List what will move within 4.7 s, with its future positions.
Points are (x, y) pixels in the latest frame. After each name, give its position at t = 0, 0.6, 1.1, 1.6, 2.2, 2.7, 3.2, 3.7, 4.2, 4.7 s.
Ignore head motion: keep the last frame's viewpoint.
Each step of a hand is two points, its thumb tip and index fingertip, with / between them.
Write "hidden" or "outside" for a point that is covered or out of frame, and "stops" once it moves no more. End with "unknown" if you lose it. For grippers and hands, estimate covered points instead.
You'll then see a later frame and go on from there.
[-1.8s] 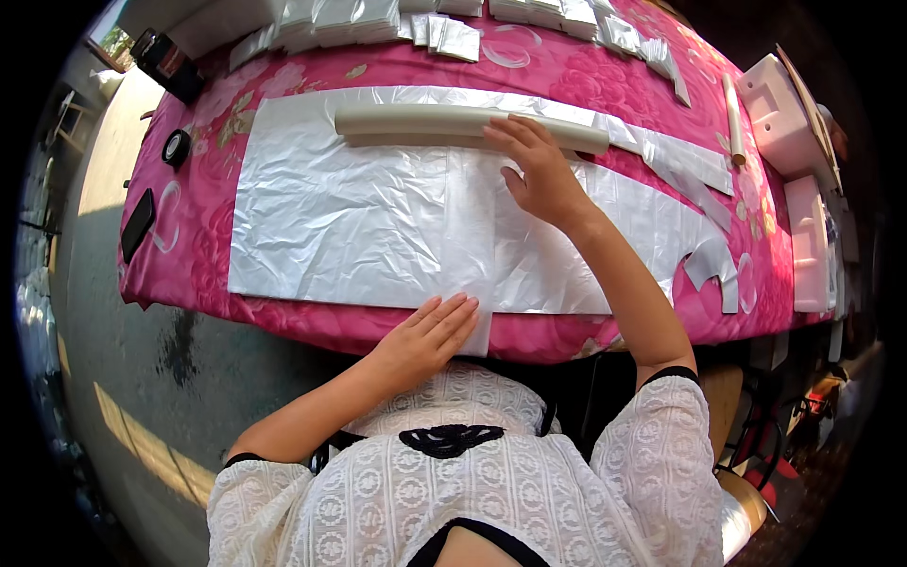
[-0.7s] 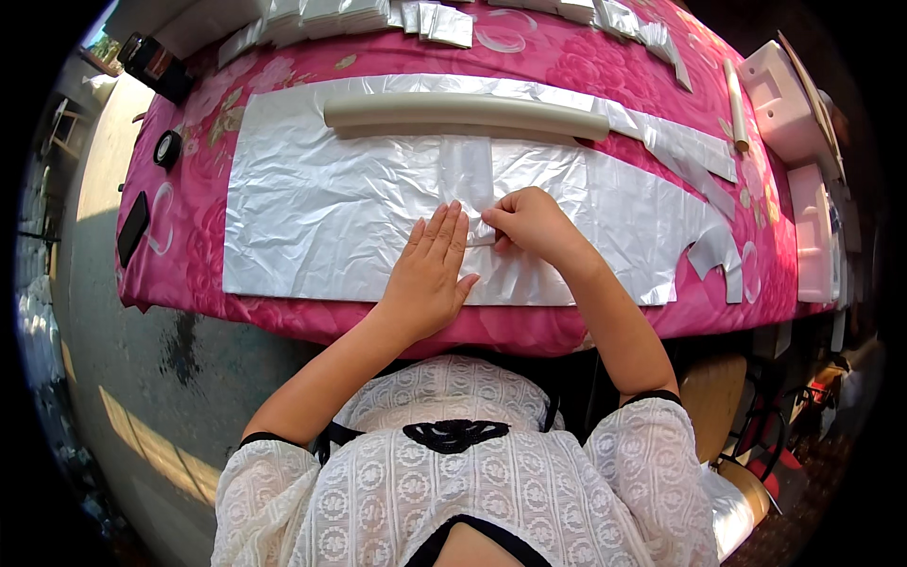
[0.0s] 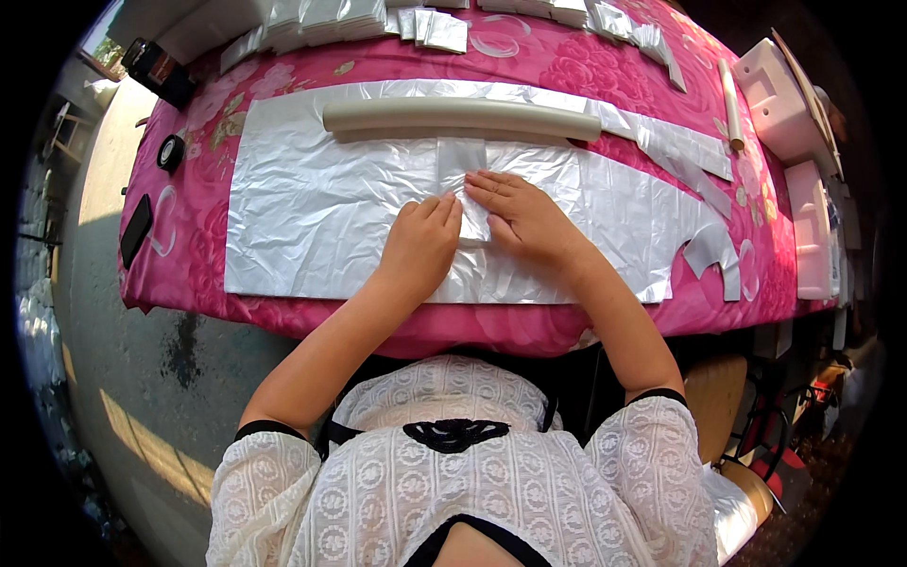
thin white plastic apron: (463, 198) (457, 249) (457, 226) (468, 224) (456, 219) (438, 284) (414, 312) (400, 331) (440, 273) (502, 21)
left hand: (444, 236)/(455, 204) (446, 299)/(453, 260) (439, 242)/(406, 195) (486, 262)/(454, 193) (447, 294)/(447, 254) (407, 332)/(422, 336) (400, 316)/(415, 311) (400, 327)/(403, 333) (387, 306)/(380, 274) (392, 286)/(390, 254)
right hand: (486, 222)/(471, 187) (488, 267)/(476, 256) (473, 222)/(487, 241) (473, 220)/(484, 241) (469, 229)/(467, 195) (398, 297)/(405, 238) (384, 331)/(392, 264) (384, 337)/(384, 276) (454, 259)/(456, 251) (512, 32)/(509, 36)

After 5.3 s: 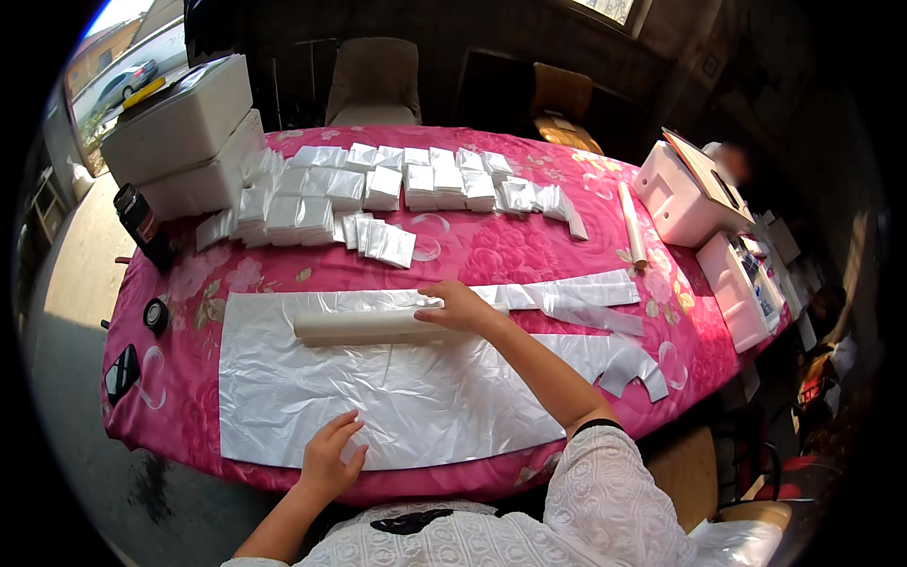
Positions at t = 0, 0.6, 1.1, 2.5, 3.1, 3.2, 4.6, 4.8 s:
long off-white tube: (397, 326) (417, 406) (423, 411) (450, 388) (457, 391) (454, 393) (488, 396) (484, 395)
thin white plastic apron: (397, 383) (397, 383) (397, 383) (420, 368) (486, 386) (488, 384) (420, 386) (420, 386)
left hand: (364, 450)/(361, 425) (429, 443)/(416, 395) (443, 447)/(432, 400) (477, 438)/(466, 395) (482, 433)/(468, 393) (470, 430)/(469, 408) (336, 433)/(343, 407) (506, 530)/(525, 496)
right hand: (423, 313)/(420, 292) (436, 447)/(435, 431) (546, 371)/(551, 345) (631, 357)/(635, 348) (536, 386)/(543, 381) (477, 433)/(482, 421) (499, 494)/(506, 486) (497, 493)/(505, 486)

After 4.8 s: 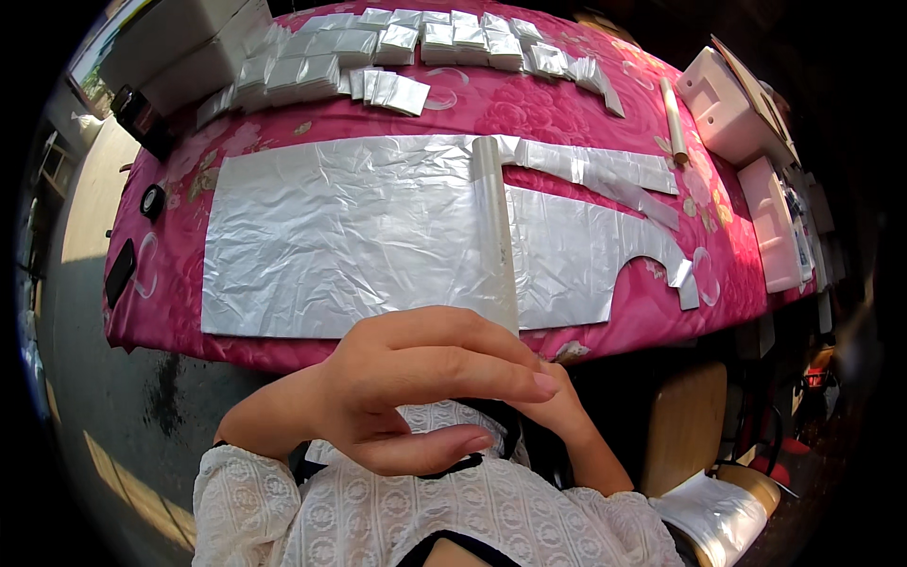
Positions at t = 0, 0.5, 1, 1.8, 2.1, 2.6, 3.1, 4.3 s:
long off-white tube: (496, 259) (495, 261) (493, 255) (493, 255) (493, 255) (493, 255) (477, 256) (254, 274)
thin white plastic apron: (414, 238) (414, 238) (415, 234) (404, 221) (404, 233) (404, 233) (473, 220) (288, 237)
left hand: (493, 427)/(528, 373) (475, 289)/(474, 244) (471, 294)/(469, 248) (480, 295)/(470, 247) (480, 294)/(475, 249) (476, 294)/(470, 247) (434, 285)/(431, 226) (254, 407)/(290, 374)
right hand: (500, 383)/(511, 377) (498, 384)/(510, 387) (516, 144)/(508, 148) (254, 230)/(256, 210) (267, 285)/(261, 233) (543, 171)/(553, 150) (464, 292)/(451, 239) (242, 245)/(264, 205)

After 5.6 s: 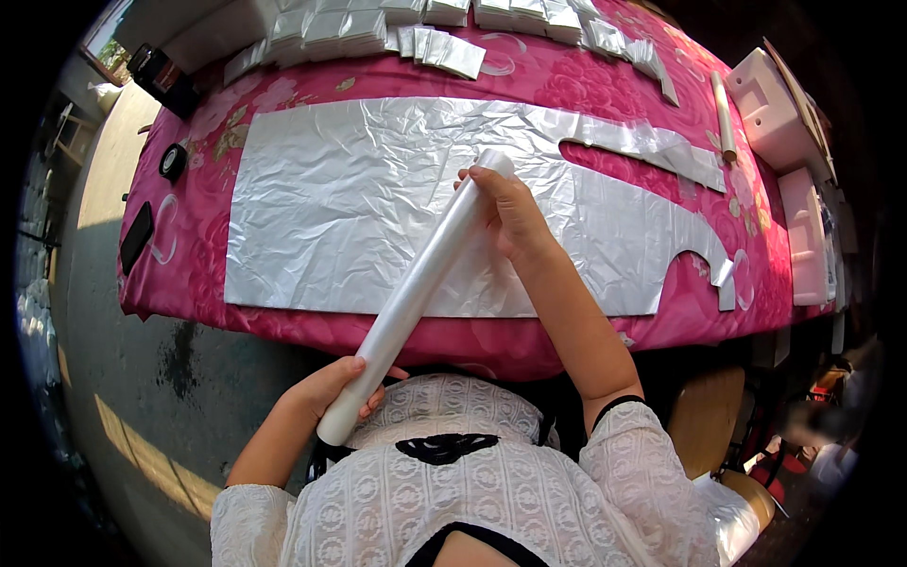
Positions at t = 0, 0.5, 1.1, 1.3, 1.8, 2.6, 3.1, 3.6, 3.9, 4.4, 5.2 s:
long off-white tube: (418, 291) (402, 303) (409, 304) (422, 322) (451, 272) (468, 261) (584, 182) (489, 212) (479, 133) stops
thin white plastic apron: (432, 269) (414, 281) (442, 267) (519, 225) (465, 239) (453, 211) (449, 220) (457, 241) (458, 220) (461, 255) (466, 212)
left hand: (362, 356)/(403, 376) (339, 370)/(390, 402) (325, 403)/(370, 413) (307, 439)/(330, 429) (399, 287)/(403, 249) (452, 365)/(460, 302) (450, 368)/(461, 302) (455, 352)/(473, 311) (454, 356)/(479, 320) (434, 357)/(460, 332) (465, 286)/(460, 231)
right hand: (473, 169)/(477, 162) (490, 177)/(484, 177) (531, 158)/(529, 166) (594, 137)/(592, 145) (511, 139)/(515, 149) (473, 253)/(472, 210) (582, 206)/(587, 169) (516, 223)/(497, 186) (500, 146)/(487, 113) (483, 306)/(455, 277) (477, 235)/(487, 248)

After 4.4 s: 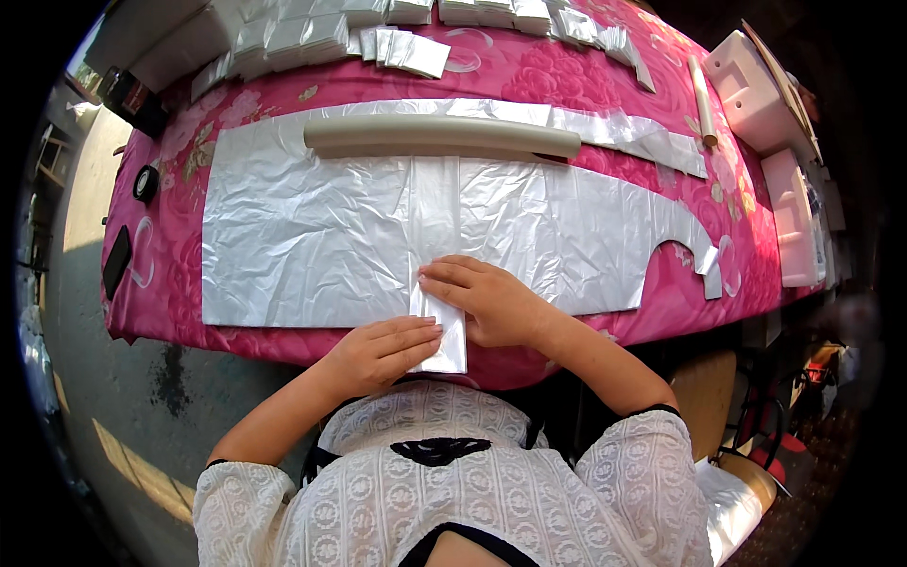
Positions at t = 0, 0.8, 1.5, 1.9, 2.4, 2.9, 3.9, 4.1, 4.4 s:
thin white plastic apron: (437, 258) (439, 214) (440, 220) (448, 267) (442, 234) (441, 232) (437, 225) (392, 302) (369, 371)
left hand: (412, 366)/(436, 340) (440, 292)/(431, 236) (419, 260)/(435, 228) (419, 310)/(439, 275) (426, 245)/(392, 201) (424, 237)/(392, 183) (412, 363)/(425, 350) (373, 378)/(389, 375) (370, 390)/(373, 383)
right hand: (459, 311)/(428, 283) (449, 238)/(461, 251) (470, 239)/(447, 214) (476, 290)/(454, 279) (456, 230)/(469, 250) (453, 223)/(469, 243) (405, 238)/(409, 188) (355, 323)/(360, 264) (381, 376)/(362, 351)

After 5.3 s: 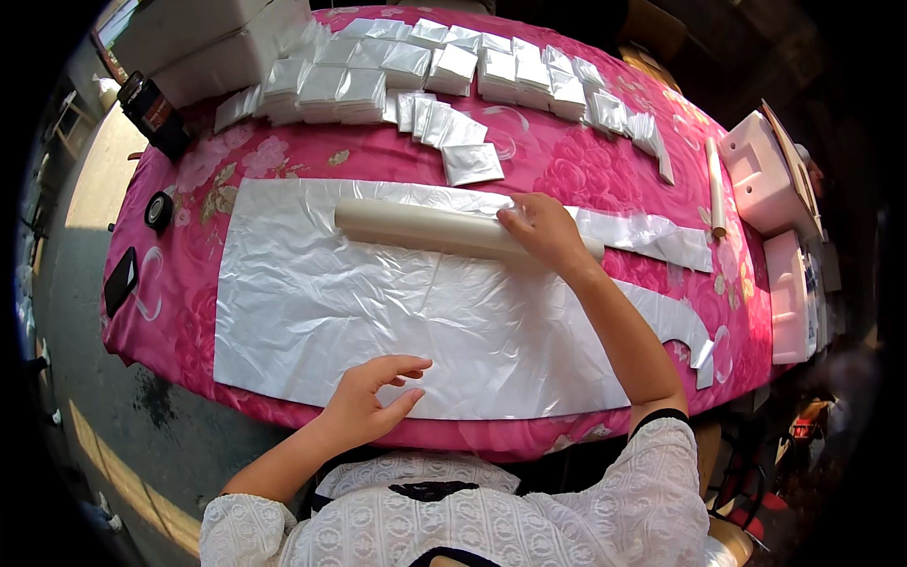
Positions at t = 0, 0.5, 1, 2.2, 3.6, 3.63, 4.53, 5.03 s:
long off-white tube: (469, 234) (469, 234) (469, 232) (526, 348) (532, 350) (529, 348) (524, 349) (517, 346)
thin white plastic apron: (472, 164) (461, 151) (481, 133) stops
thin white plastic apron: (422, 301) (422, 301) (422, 301) (422, 301) (450, 317) (445, 316) (452, 302) (448, 294)
left hand: (415, 395)/(431, 363) (431, 403)/(448, 373) (412, 397)/(426, 365) (532, 386)/(532, 315) (344, 324)/(345, 322) (323, 321)/(325, 318) (501, 368)/(506, 318) (496, 369)/(500, 318)
right hand: (503, 207)/(515, 191) (447, 175)/(478, 161) (474, 215)/(475, 176) (667, 345)/(688, 321) (504, 438)/(534, 412) (508, 436)/(542, 410) (508, 455)/(523, 449) (565, 196)/(548, 197)

